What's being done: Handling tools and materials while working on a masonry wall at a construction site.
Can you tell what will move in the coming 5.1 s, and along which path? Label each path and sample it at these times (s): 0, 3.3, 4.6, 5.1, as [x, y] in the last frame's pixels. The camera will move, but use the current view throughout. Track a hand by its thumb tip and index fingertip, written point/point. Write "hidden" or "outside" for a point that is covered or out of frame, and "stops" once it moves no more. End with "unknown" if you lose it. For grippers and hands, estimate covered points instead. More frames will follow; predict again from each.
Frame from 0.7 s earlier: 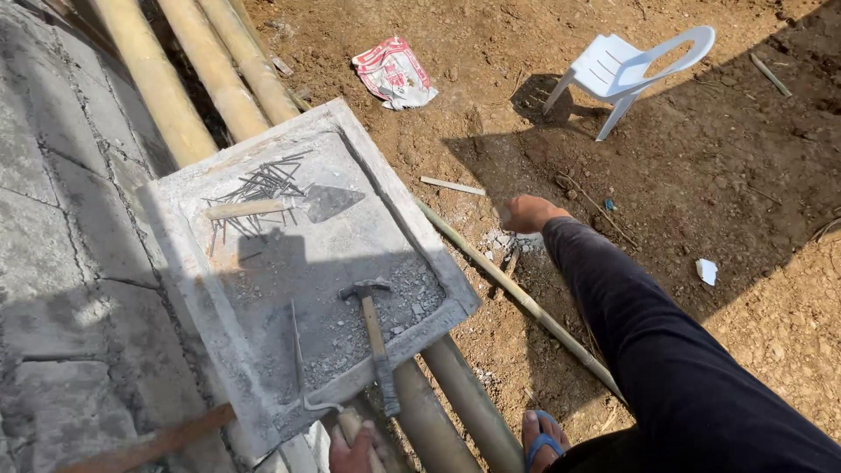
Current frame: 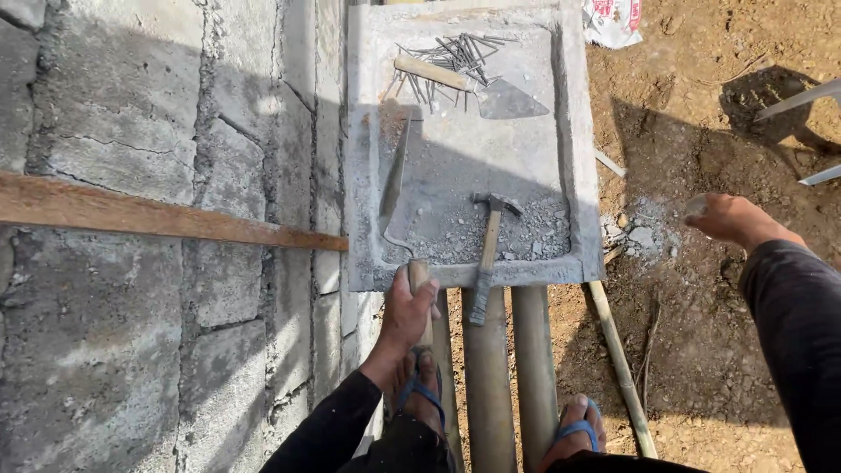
large steel trowel with wooden handle: [390, 194] [394, 208] [403, 183] [390, 172]
small grey concrete fragment: [695, 208] [720, 199] [732, 203] [728, 202]
left hand: [435, 280]/[430, 274] [429, 304]/[426, 299] [371, 264]/[353, 226] [362, 256]/[351, 220]
right hand: [686, 220]/[693, 211] [720, 217]/[723, 204] [708, 219]/[718, 208] [715, 218]/[718, 212]

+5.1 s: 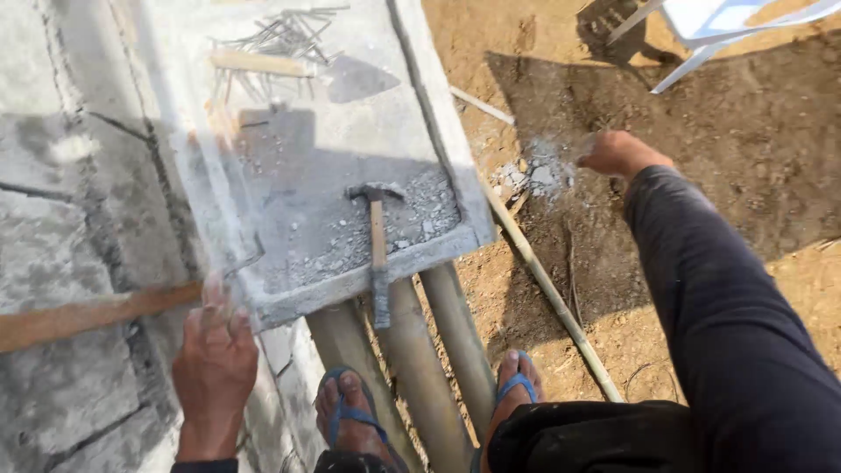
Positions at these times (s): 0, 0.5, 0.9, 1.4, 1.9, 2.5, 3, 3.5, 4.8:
large steel trowel with wooden handle: [242, 217] [238, 222] [277, 205] [237, 225] [242, 217] [244, 183] [228, 183] hidden [255, 172]
left hand: [240, 319]/[214, 284] [250, 330]/[201, 291] [256, 328]/[236, 289] [241, 333]/[217, 299] [232, 324]/[209, 301] [228, 300]/[207, 266] [225, 290]/[210, 257] [240, 265]/[221, 227] [225, 296]/[201, 261]
right hand: [576, 164]/[578, 157] [580, 165]/[582, 152] [568, 159]/[575, 146] [581, 171]/[586, 161] [575, 173]/[578, 161] [575, 170]/[579, 158] [589, 176]/[592, 165] [577, 172]/[584, 156] [578, 176]/[581, 164]

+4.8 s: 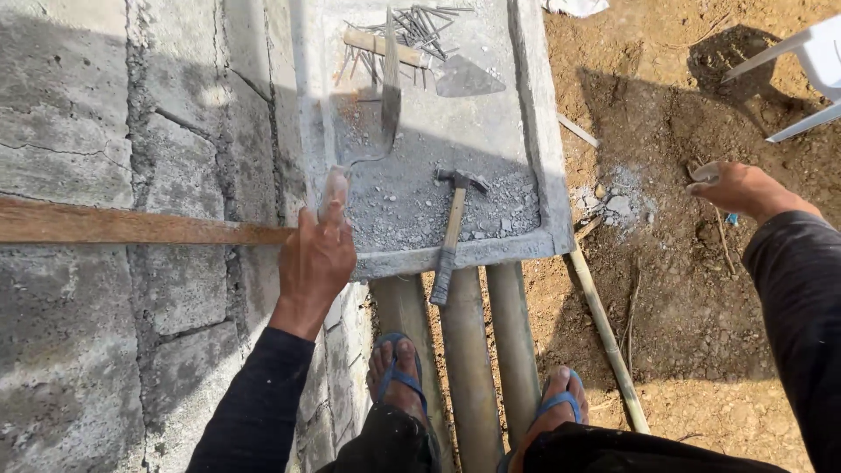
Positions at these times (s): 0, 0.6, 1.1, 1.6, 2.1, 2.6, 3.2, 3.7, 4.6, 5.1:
large steel trowel with wooden handle: [390, 112] [339, 113] [390, 123] [364, 115] [341, 147] [367, 73] [331, 125] [340, 181] [415, 197] [421, 203]
small grey concrete fragment: [704, 172] [690, 168] [702, 167] [695, 162] [698, 170] [706, 152] [701, 169] [679, 164] [687, 174] [686, 173]
left hand: [338, 218]/[326, 182] [316, 195]/[304, 160] [341, 240]/[332, 201] [324, 227]/[315, 186] [314, 234]/[304, 206] [324, 186]/[315, 155] [311, 233]/[295, 187] [312, 283]/[301, 250] [354, 290]/[341, 251] [369, 301]/[356, 261]
right hand: [693, 188]/[698, 177] [682, 180]/[685, 168] [688, 185]/[691, 175] [683, 182]/[685, 172] [685, 184]/[687, 173] [692, 180]/[694, 170] [690, 183]/[708, 164] [671, 179]/[673, 168] [675, 188]/[675, 176] [675, 189]/[676, 179]

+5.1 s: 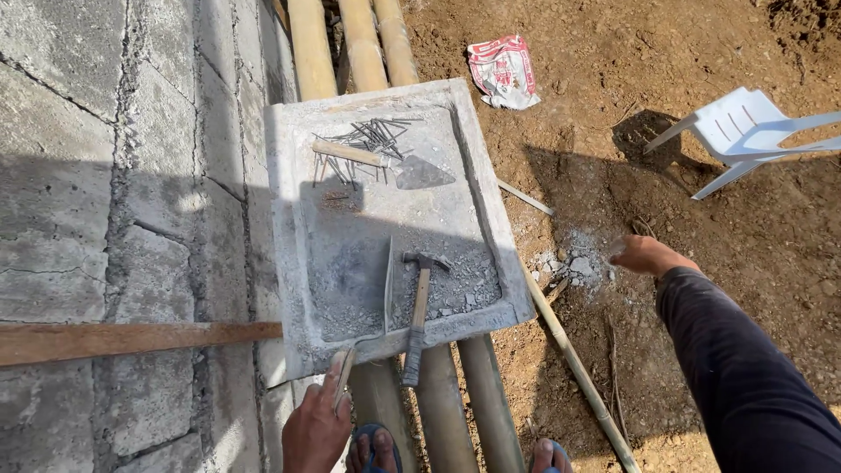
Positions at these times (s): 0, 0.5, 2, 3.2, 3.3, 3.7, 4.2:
large steel trowel with wooden handle: [389, 296] [403, 286] [326, 304] [371, 289] [387, 274] [356, 270] [303, 272]
small grey concrete fragment: [616, 247] [618, 244] [620, 252] [620, 244] [610, 246] [600, 244] [598, 246]
left hand: [344, 399]/[330, 359] [357, 402]/[351, 359] [296, 409]/[284, 372] [325, 407]/[327, 361] [326, 404]/[330, 356] [316, 392]/[310, 351] [298, 380]/[294, 340]
right hand: [610, 262]/[610, 252] [611, 262]/[614, 252] [608, 263]/[608, 253] [611, 260]/[613, 249] [605, 260]/[607, 251] [592, 259]/[597, 250] [592, 261]/[594, 252]

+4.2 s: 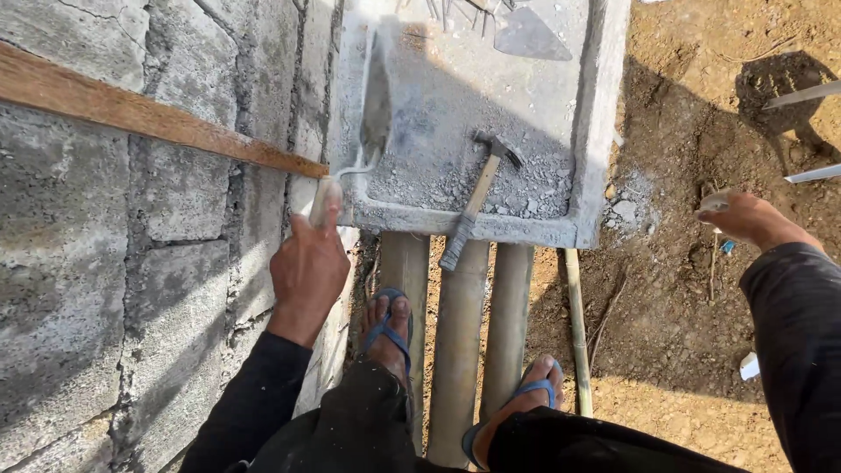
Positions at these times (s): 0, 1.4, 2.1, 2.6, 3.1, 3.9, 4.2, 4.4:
large steel trowel with wooden handle: [376, 116] [444, 98] [412, 64] [376, 121] [381, 165] [373, 167] [402, 159] [384, 181]
small grey concrete fragment: [715, 201] [731, 201] [730, 193] [742, 212] [719, 201] [712, 203] [708, 205] [702, 203]
left hand: [342, 240]/[347, 196] [366, 208]/[371, 170] [351, 176]/[349, 147] [341, 228]/[332, 195] [330, 284]/[325, 242] [324, 276]/[326, 232] [331, 280]/[332, 236] [326, 279]/[314, 240]
right hand: [699, 216]/[702, 207] [711, 211]/[720, 204] [713, 214]/[718, 206] [726, 230]/[734, 222] [700, 215]/[708, 206] [694, 218]/[702, 208] stops

